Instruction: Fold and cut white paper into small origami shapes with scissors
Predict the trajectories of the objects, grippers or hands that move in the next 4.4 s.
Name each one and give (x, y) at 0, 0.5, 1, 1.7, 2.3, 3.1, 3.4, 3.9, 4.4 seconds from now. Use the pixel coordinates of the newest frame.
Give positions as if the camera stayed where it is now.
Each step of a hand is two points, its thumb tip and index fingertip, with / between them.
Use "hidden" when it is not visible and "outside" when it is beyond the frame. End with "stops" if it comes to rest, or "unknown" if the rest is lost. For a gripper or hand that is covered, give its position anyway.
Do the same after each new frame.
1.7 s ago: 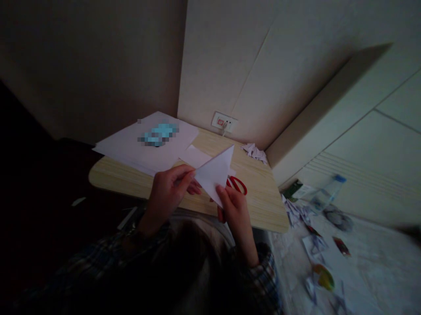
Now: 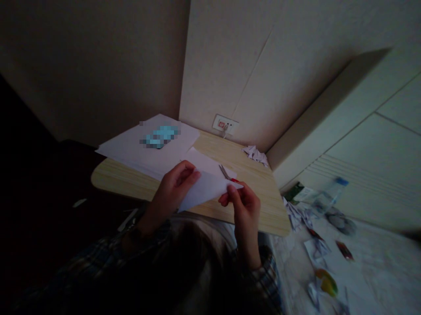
folded white paper: (205, 189) (217, 180) (217, 181) (214, 179) (217, 181) (233, 182) (231, 182) (227, 179) (236, 180)
left hand: (202, 174)/(197, 177) (212, 186)/(212, 186) (213, 190)/(212, 185) (210, 187)/(208, 177) (212, 190)/(208, 186) (213, 192)/(209, 199) (211, 193)/(207, 200) (211, 192)/(208, 201) (211, 195)/(210, 206)
right hand: (229, 185)/(225, 191) (220, 187)/(222, 193) (221, 186)/(219, 209) (237, 187)/(229, 197) (230, 186)/(231, 188) (223, 189)/(226, 192) (244, 188)/(246, 196) (220, 189)/(220, 197) (231, 188)/(233, 197)

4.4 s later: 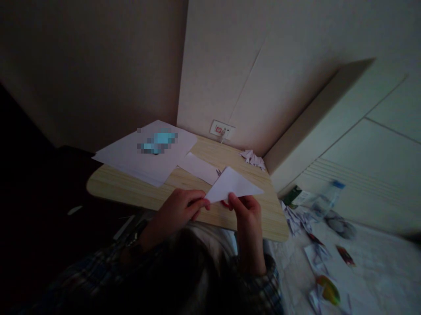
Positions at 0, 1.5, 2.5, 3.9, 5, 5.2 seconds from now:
folded white paper: (232, 186) (220, 188) (218, 197) (212, 208) (212, 193) (209, 193)
left hand: (207, 201)/(207, 212) (198, 194)/(191, 209) (203, 194)/(205, 180) (195, 191)/(205, 189) (211, 203)/(211, 178) (210, 201)/(210, 178)
right hand: (228, 194)/(230, 203) (239, 196)/(235, 197) (229, 199)/(228, 201) (227, 196)/(226, 201) (218, 200)/(218, 207) (215, 201)/(215, 210)

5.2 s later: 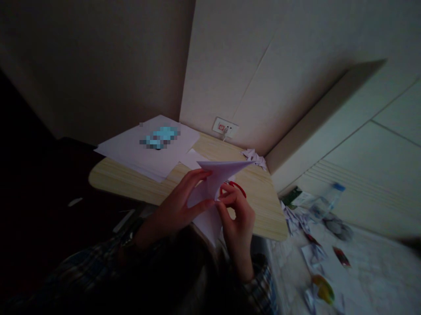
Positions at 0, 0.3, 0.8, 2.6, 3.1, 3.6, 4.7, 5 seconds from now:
folded white paper: (211, 191) (209, 191) (205, 188) (203, 179) (200, 185) (201, 198) (214, 185) (210, 181)
left hand: (212, 199)/(213, 176) (212, 199)/(212, 177) (210, 195)/(213, 178) (209, 197)/(212, 187) unknown
right hand: (217, 200)/(217, 208) (212, 201)/(218, 214) (208, 202)/(210, 200) (213, 204)/(209, 203) (220, 203)/(217, 195) (222, 198)/(226, 199) (231, 194)/(244, 190) (230, 194)/(247, 181)

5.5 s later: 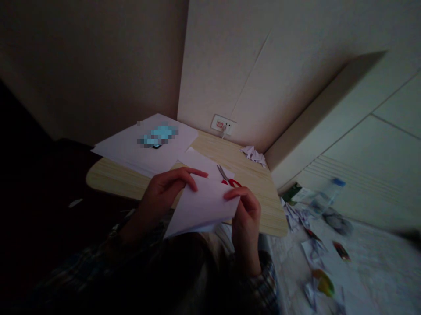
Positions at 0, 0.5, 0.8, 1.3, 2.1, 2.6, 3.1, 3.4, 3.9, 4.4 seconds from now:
folded white paper: (203, 205) (204, 198) (201, 210) (196, 200) (191, 196) (197, 191) (201, 189) (204, 192) (207, 197) (208, 197)
left hand: (191, 178)/(195, 192) (204, 191)/(206, 172) (196, 174)/(202, 165) (191, 170)/(197, 171) (188, 169)/(190, 162) unknown
right hand: (230, 194)/(227, 198) (228, 196)/(219, 199) (222, 198)/(211, 205) (207, 204)/(200, 196) (209, 211)/(189, 203) (207, 217)/(193, 198) (218, 205)/(204, 202) (226, 197)/(220, 202) (227, 192)/(226, 197) (227, 191)/(227, 195)

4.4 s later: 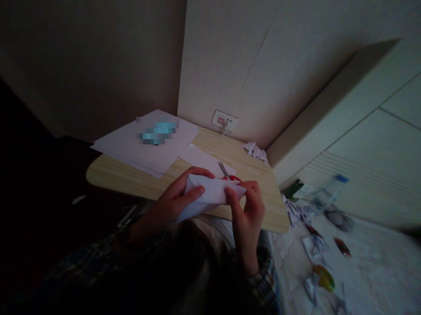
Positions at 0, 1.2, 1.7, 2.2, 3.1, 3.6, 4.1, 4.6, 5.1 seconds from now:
folded white paper: (209, 193) (208, 195) (210, 199) (210, 197) (208, 198) (211, 192) (210, 186) (209, 183) (210, 191)
left hand: (207, 187)/(209, 179) (205, 182)/(208, 181) (213, 189)/(215, 194) (210, 184)/(215, 188) (208, 189)/(209, 195) (207, 184)/(207, 188) (206, 180)/(203, 188) (204, 178)/(204, 184) (207, 183)/(210, 184)
right hand: (229, 188)/(228, 192) (238, 186)/(235, 193) (227, 186)/(224, 192) (225, 185)/(227, 197) (220, 190)/(218, 192) (231, 181)/(234, 184) (217, 184)/(221, 196) (212, 185)/(212, 196) (215, 186)/(216, 200)

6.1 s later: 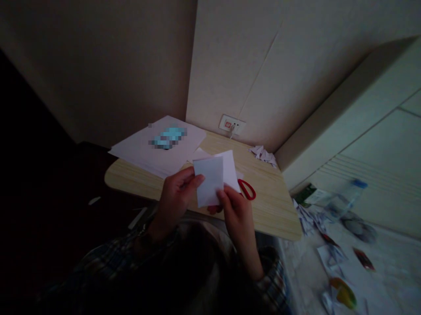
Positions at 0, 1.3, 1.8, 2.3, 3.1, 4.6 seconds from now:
folded white paper: (214, 178) (226, 172) (228, 173) (225, 183) (216, 191) (215, 187)
left hand: (205, 176)/(210, 174) (208, 180)/(207, 177) (202, 178)/(198, 176) (210, 181)/(207, 180) (205, 190)/(206, 190) (203, 181)/(201, 182)
right hand: (219, 189)/(215, 204) (238, 188)/(233, 204) (241, 191)/(236, 200) (246, 193)/(236, 187) (227, 197)/(223, 194) (230, 193)/(229, 199)

